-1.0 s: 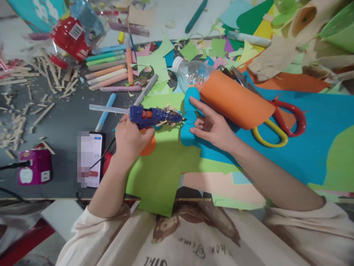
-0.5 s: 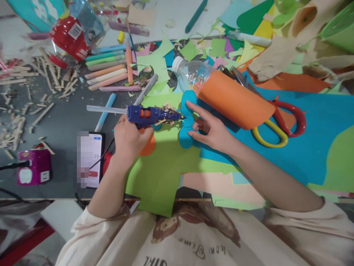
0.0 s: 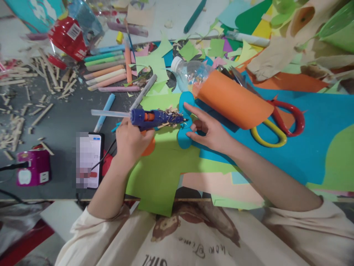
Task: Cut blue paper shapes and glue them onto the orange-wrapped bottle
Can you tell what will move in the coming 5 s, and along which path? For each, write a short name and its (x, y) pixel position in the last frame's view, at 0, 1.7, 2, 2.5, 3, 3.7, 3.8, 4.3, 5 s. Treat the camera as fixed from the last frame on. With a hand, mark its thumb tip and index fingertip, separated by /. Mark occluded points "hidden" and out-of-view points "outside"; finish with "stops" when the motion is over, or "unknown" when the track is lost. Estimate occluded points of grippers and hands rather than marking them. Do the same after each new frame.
blue hot glue gun: (149, 118) hidden (53, 121) stops
orange-wrapped plastic bottle: (223, 93) (223, 93) (223, 93) (223, 93) (214, 86) (222, 136) (222, 136) (220, 138) (210, 136)
rounded blue paper strip: (185, 120) (188, 119) (188, 119) (183, 120) (170, 115) (173, 119) (173, 119) (171, 120) (164, 105)
right hand: (184, 133)/(178, 105) (185, 132)/(182, 100) (185, 133)/(183, 101) (183, 136)/(179, 103) (218, 112)/(228, 75) (234, 152)/(231, 124) (234, 152)/(231, 124) (232, 152)/(230, 126) (218, 151)/(219, 123)

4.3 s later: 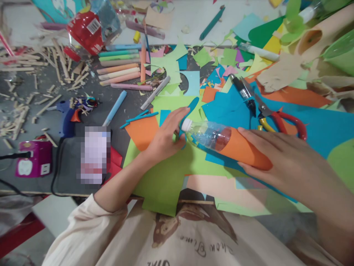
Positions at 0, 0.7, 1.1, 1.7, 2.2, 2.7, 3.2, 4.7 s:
orange-wrapped plastic bottle: (230, 142) (220, 140) (218, 139) (214, 140) stops
rounded blue paper strip: (184, 121) (181, 106) (180, 106) (177, 110) (176, 112) (177, 112) stops
left hand: (186, 135)/(192, 110) (172, 130)/(185, 102) (170, 131)/(180, 99) (181, 127)/(167, 97) (180, 123)/(160, 97) (181, 126)/(169, 102) (182, 125)/(171, 103) (180, 122)/(181, 111)
right hand: (241, 156)/(240, 132) (227, 155)/(230, 128) (225, 155)/(228, 126) (222, 156)/(225, 128) stops

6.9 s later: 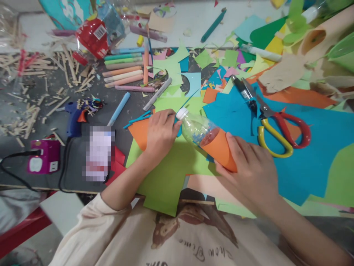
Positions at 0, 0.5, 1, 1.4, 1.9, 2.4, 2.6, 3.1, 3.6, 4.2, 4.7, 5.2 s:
orange-wrapped plastic bottle: (212, 139) (212, 140) (212, 142) (211, 142) (211, 144) (228, 131) (213, 137) (192, 111) (195, 114) (195, 115) (195, 120) (197, 118)
rounded blue paper strip: (179, 109) (179, 110) (180, 111) (177, 114) (176, 116) (177, 139) (178, 172) (194, 168) (194, 171) (193, 173) (192, 171) (193, 169)
left hand: (178, 121)/(177, 121) (178, 120)/(173, 113) (185, 130)/(186, 104) (188, 132)/(188, 110) (189, 135)/(185, 109) (151, 106)/(168, 102) (176, 120)/(180, 109) (191, 131)/(176, 99) (190, 134)/(186, 102) (186, 130)/(185, 104) (192, 140)/(187, 109) (193, 145)/(190, 110)
right hand: (219, 156)/(226, 134) (219, 156)/(226, 135) (220, 157)/(224, 137) (220, 157)/(223, 135) (219, 159)/(223, 135) (239, 142)/(232, 122) (221, 135)/(205, 127) (196, 130)/(203, 102) (200, 141)/(205, 109) (196, 143)/(204, 111) (195, 143)/(204, 118) (198, 142)/(207, 117)

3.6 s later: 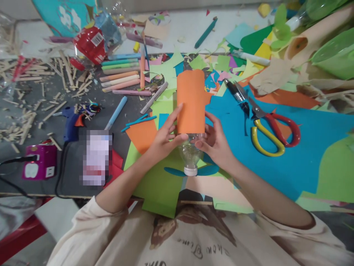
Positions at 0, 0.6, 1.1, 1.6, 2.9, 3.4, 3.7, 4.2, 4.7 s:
orange-wrapped plastic bottle: (191, 117) (191, 117) (191, 122) (193, 120) (192, 116) (192, 115) (192, 115) (188, 102) (190, 99)
rounded blue paper strip: (191, 172) (190, 173) (189, 172) (190, 170) (189, 166) (190, 165) (195, 164) (185, 151) (179, 146)
left hand: (186, 135)/(182, 105) (183, 132)/(181, 107) (188, 141)/(183, 112) (190, 147)/(186, 112) (188, 145)/(184, 110) (188, 143)/(184, 109) (166, 120)/(166, 112) (162, 119)/(159, 117) (155, 111)/(152, 115)
right hand: (196, 143)/(200, 111) (192, 145)/(200, 113) (191, 145)/(200, 120) (194, 144)/(202, 119) (193, 145)/(199, 113) (194, 144)/(199, 109) (196, 136)/(201, 109) (207, 121)/(199, 108) (184, 153)/(177, 150)

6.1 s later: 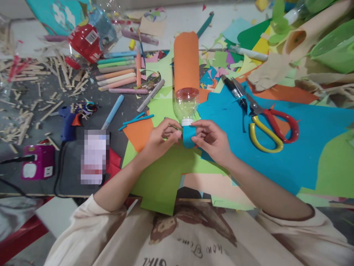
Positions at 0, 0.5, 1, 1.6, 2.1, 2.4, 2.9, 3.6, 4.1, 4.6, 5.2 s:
left hand: (183, 133)/(179, 135) (185, 140)/(187, 131) (185, 139)/(182, 137) (183, 140)/(188, 138) (188, 135)/(180, 140) (188, 133)/(177, 139) (186, 132)/(177, 138) (184, 133)/(182, 132) (193, 139)/(184, 138) (189, 133)/(179, 141) (199, 145)/(182, 150)
right hand: (191, 138)/(191, 127) (191, 138)/(189, 135) (195, 139)/(186, 137) (183, 142)/(192, 145) (185, 139)/(197, 145) (185, 139)/(197, 146) (183, 139)/(198, 146) (187, 138)/(196, 144) (190, 136)/(199, 142) (193, 131)/(197, 142) (189, 137)/(193, 140)

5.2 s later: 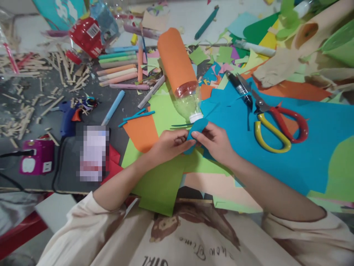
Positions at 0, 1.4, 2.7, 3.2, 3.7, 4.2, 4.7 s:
left hand: (200, 141)/(183, 147) (198, 138)/(185, 145) (196, 135)/(187, 133) (193, 130)/(182, 135) (189, 129)/(179, 137) (193, 132)/(178, 139) (195, 134)/(179, 140)
right hand: (191, 133)/(194, 137) (193, 131)/(200, 136) (191, 130)/(194, 127) (188, 130)/(196, 136) (186, 134)/(196, 137) (187, 133)/(199, 139) (189, 134)/(199, 139)

